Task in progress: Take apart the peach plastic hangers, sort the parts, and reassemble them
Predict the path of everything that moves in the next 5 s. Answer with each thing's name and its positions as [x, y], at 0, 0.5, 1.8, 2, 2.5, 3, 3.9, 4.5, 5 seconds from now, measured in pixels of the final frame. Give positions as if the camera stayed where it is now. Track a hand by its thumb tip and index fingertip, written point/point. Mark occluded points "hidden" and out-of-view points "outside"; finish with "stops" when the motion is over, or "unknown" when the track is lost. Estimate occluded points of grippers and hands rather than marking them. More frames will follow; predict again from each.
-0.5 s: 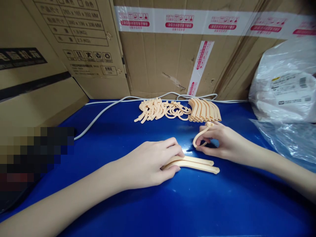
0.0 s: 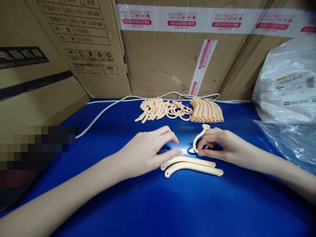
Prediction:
peach hanger hook: [196, 140] [189, 141] stops
small peach notched hanger extension: hidden hidden hidden [156, 105] [170, 129] [162, 135] stops
small peach notched hanger extension: hidden hidden hidden hidden hidden hidden [169, 105] [163, 142] [165, 139]
left hand: [180, 150]/[175, 146] [149, 118]/[148, 119] [158, 112]/[153, 114] [157, 109]/[152, 112] [164, 133]/[156, 138] [154, 133]/[149, 133] [165, 118]/[160, 121] [158, 145]/[151, 142] [168, 140]/[172, 133]
right hand: [198, 152]/[198, 154] [198, 151]/[198, 153] [198, 148]/[198, 150] [199, 148]/[198, 150] [200, 148]/[199, 150] [201, 149]/[203, 151] [203, 149]/[204, 151] [202, 150]/[203, 151] [195, 157]/[184, 143]

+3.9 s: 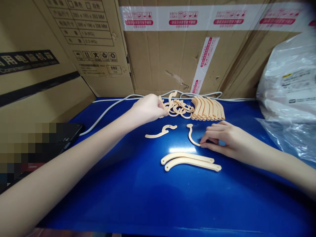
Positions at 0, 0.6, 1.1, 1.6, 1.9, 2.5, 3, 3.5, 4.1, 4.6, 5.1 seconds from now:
peach hanger hook: [190, 136] [190, 136] [190, 136] [190, 136] [190, 136] [190, 136] [190, 136] [190, 136] [188, 138] [190, 137] [193, 117]
small peach notched hanger extension: [163, 132] [163, 132] [163, 132] [167, 128] [167, 128] [168, 130] [170, 130] [170, 131] [165, 132] stops
small peach notched hanger extension: [169, 103] [163, 138] [165, 136] stops
left hand: [166, 116]/[161, 118] [159, 141]/[152, 139] [168, 137]/[172, 130] [167, 134]/[171, 128] [169, 134]/[172, 129] [167, 136]/[174, 130] [168, 136]/[174, 130] [172, 141]/[177, 137] [177, 164]/[175, 162] [178, 161]/[179, 160] [179, 162]/[179, 161]
right hand: [202, 145]/[203, 147] [200, 146]/[202, 147] [194, 152]/[184, 140] [190, 154]/[179, 138] [193, 148]/[182, 138] [198, 141]/[188, 138] [197, 141]/[187, 138] [198, 142]/[187, 138] [199, 131]/[189, 127] [195, 129]/[194, 130] [183, 127]/[186, 130]

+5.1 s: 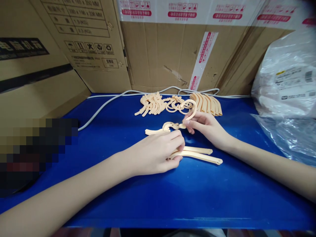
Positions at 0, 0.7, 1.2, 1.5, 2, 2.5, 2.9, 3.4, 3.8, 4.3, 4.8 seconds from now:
peach long curved hanger arm: [194, 155] [202, 152] [166, 126] [162, 134] [166, 143] [169, 136] [171, 138] [173, 136] [174, 138] [163, 134] [161, 135]
peach hanger hook: [194, 109] [193, 110] [193, 111] [193, 111] [192, 113] [192, 113] [191, 114] [188, 115] stops
left hand: [179, 156]/[178, 155] [185, 142]/[183, 142] [167, 106]/[169, 109] [176, 134]/[165, 137] [178, 150]/[166, 148] [173, 138]/[173, 134] [178, 141]/[176, 136] [178, 138]/[177, 134] [180, 140]/[182, 131] [178, 140]/[179, 130] [176, 138]/[177, 131]
right hand: [183, 121]/[185, 124] [183, 122]/[185, 126] [183, 123]/[184, 127] [184, 122]/[185, 127] [184, 125]/[185, 122] [188, 123]/[184, 106] [188, 124]/[183, 107] [187, 124]/[182, 108] [187, 124]/[182, 111] [186, 126]/[184, 111] [186, 126]/[185, 110]

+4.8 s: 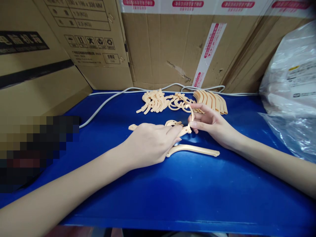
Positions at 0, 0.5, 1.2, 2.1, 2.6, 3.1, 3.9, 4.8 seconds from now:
peach long curved hanger arm: [163, 134] [162, 134] [162, 136] [161, 137] [160, 137] [165, 131] [153, 134] [153, 142]
peach long curved hanger arm: [192, 148] [192, 148] [192, 148] [192, 148] [192, 148] [191, 148] [189, 138] [189, 139]
peach hanger hook: [192, 114] [193, 113] [192, 114] [193, 115] [193, 116] [190, 104] [168, 107] [175, 109]
left hand: [179, 138]/[180, 130] [176, 139]/[177, 132] [173, 142]/[174, 135] [168, 144]/[169, 141] [170, 144]/[169, 143] [178, 130]/[178, 131] [169, 115]/[174, 121] [175, 127]/[180, 128]
right hand: [189, 125]/[188, 108] [189, 125]/[188, 108] [189, 124]/[187, 108] [188, 123]/[184, 109] [189, 126]/[184, 111] [183, 147]/[181, 132] [188, 137]/[182, 138] [186, 143]/[194, 148]

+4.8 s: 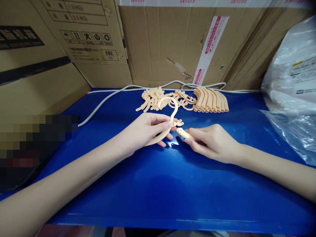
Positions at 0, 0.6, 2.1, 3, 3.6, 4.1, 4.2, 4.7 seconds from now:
peach long curved hanger arm: [153, 141] [153, 141] [154, 148] [154, 147] [153, 145] [151, 144] [151, 144] [153, 148]
peach hanger hook: [175, 107] [176, 108] [181, 112] [181, 111] [181, 110] [182, 111] stops
left hand: [175, 125]/[180, 126] [175, 125]/[182, 127] [179, 131]/[179, 131] [181, 131]/[178, 131] [178, 128]/[180, 129] [180, 129]/[181, 130] [181, 131]/[181, 131] [181, 132]/[177, 135]
right hand: [186, 141]/[194, 147] [184, 140]/[182, 140] [184, 139]/[184, 134] stops

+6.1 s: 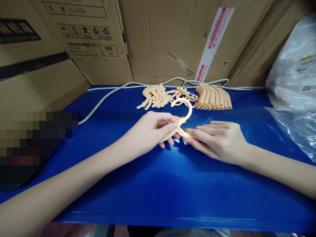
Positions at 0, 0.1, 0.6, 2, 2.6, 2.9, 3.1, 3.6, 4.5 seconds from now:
peach long curved hanger arm: [162, 140] [163, 139] [158, 139] [158, 140] [158, 140] [158, 140] [158, 140] [182, 146] [195, 142]
peach long curved hanger arm: [189, 136] [189, 136] [188, 136] [188, 137] [194, 113] [187, 114] [187, 113] [196, 106] [199, 111]
peach hanger hook: [190, 107] [190, 108] [190, 110] [190, 112] [188, 115] [182, 114] [181, 113] [188, 110] [197, 114]
small peach notched hanger extension: hidden hidden hidden hidden hidden hidden hidden [169, 121] [176, 119]
small peach notched hanger extension: hidden hidden hidden hidden hidden hidden hidden [171, 125] [179, 122]
left hand: [183, 127]/[182, 134] [183, 127]/[182, 135] [182, 128]/[180, 134] [182, 128]/[180, 134] [184, 138]/[180, 134] [185, 140]/[179, 137] [186, 140]/[179, 137] [187, 152]/[189, 144] [191, 147]/[185, 127]
right hand: [187, 139]/[189, 136] [187, 139]/[189, 137] [187, 140]/[189, 138] [187, 141]/[189, 140] [189, 134]/[192, 123] [191, 131]/[188, 127] [190, 128]/[184, 125] [195, 123]/[192, 118] [201, 116]/[198, 109]

